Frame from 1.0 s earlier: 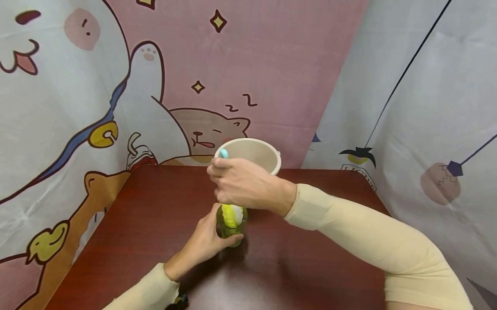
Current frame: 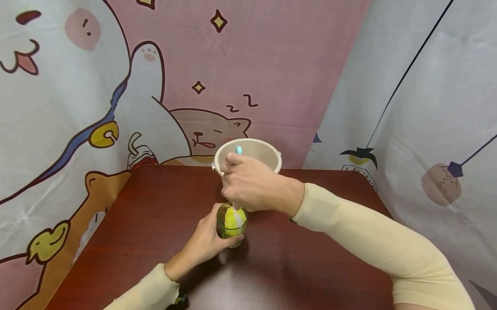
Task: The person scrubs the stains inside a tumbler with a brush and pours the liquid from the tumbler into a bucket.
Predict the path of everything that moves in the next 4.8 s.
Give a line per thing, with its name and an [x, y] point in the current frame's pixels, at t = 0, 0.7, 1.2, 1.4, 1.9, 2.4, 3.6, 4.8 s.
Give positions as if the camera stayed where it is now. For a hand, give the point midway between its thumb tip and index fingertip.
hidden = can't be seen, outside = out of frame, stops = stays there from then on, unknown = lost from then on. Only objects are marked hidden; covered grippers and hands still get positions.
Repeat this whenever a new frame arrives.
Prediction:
right hand: [242, 199] [237, 192] [237, 193] [241, 194] [248, 198] [250, 204] [258, 207] [251, 199]

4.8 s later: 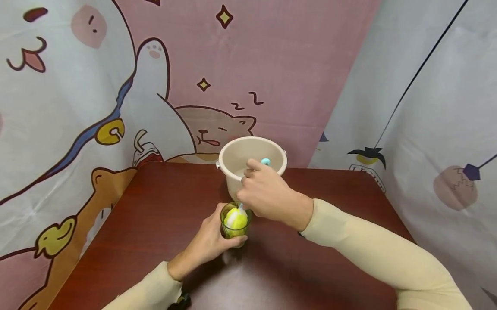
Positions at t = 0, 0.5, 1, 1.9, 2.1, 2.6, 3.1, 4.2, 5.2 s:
right hand: [256, 199] [246, 202] [244, 193] [236, 190] [236, 188] [242, 192] [255, 197] [247, 199] [265, 203]

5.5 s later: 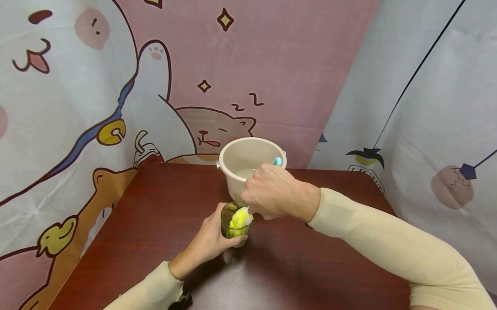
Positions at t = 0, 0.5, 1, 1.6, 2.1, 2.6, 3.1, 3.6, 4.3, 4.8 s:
yellow sponge brush with blue handle: [245, 212] [238, 211] [239, 206] [247, 209] [246, 213] [236, 209] [241, 207] [246, 210] [239, 214] [235, 210]
right hand: [264, 205] [260, 203] [257, 197] [269, 201] [267, 207] [257, 201] [261, 195] [264, 203] [260, 209] [254, 201]

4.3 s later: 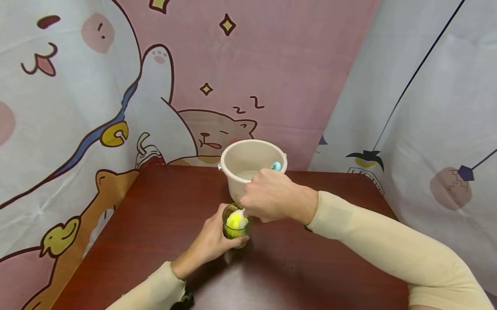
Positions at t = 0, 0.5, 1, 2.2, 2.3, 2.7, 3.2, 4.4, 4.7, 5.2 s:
yellow sponge brush with blue handle: [241, 214] [237, 210] [239, 208] [247, 214] [247, 214] [249, 215] [250, 210] [248, 214] [250, 208] [246, 214]
right hand: [261, 209] [255, 202] [256, 199] [263, 207] [264, 208] [266, 209] [266, 204] [263, 209] [266, 205] [262, 210]

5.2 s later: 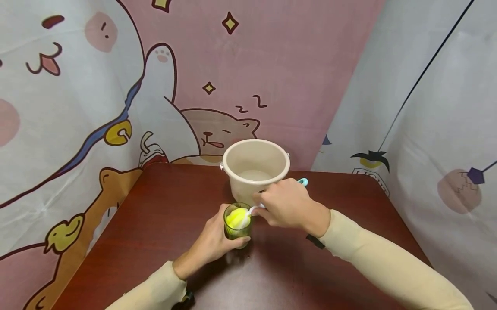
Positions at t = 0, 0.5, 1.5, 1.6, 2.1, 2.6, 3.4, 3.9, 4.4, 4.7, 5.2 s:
yellow sponge brush with blue handle: [247, 214] [246, 215] [260, 206] [262, 205] [271, 201] [289, 202] [294, 217] [292, 222] [293, 223] stops
right hand: [264, 211] [261, 212] [281, 204] [282, 204] [292, 206] [307, 211] [314, 222] [312, 226] [313, 228] [313, 230] [311, 219]

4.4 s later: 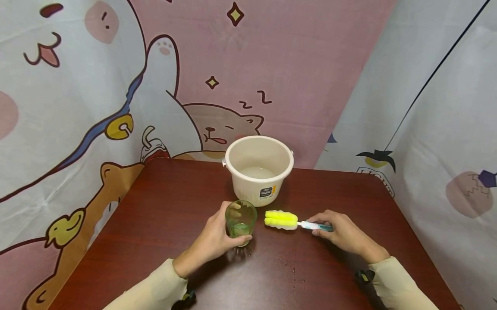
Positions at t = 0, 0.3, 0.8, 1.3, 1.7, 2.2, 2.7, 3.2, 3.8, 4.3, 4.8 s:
right hand: [316, 228] [316, 230] [314, 219] [306, 194] [304, 176] [297, 165] [289, 158] [283, 153] [276, 151] [278, 150] unknown

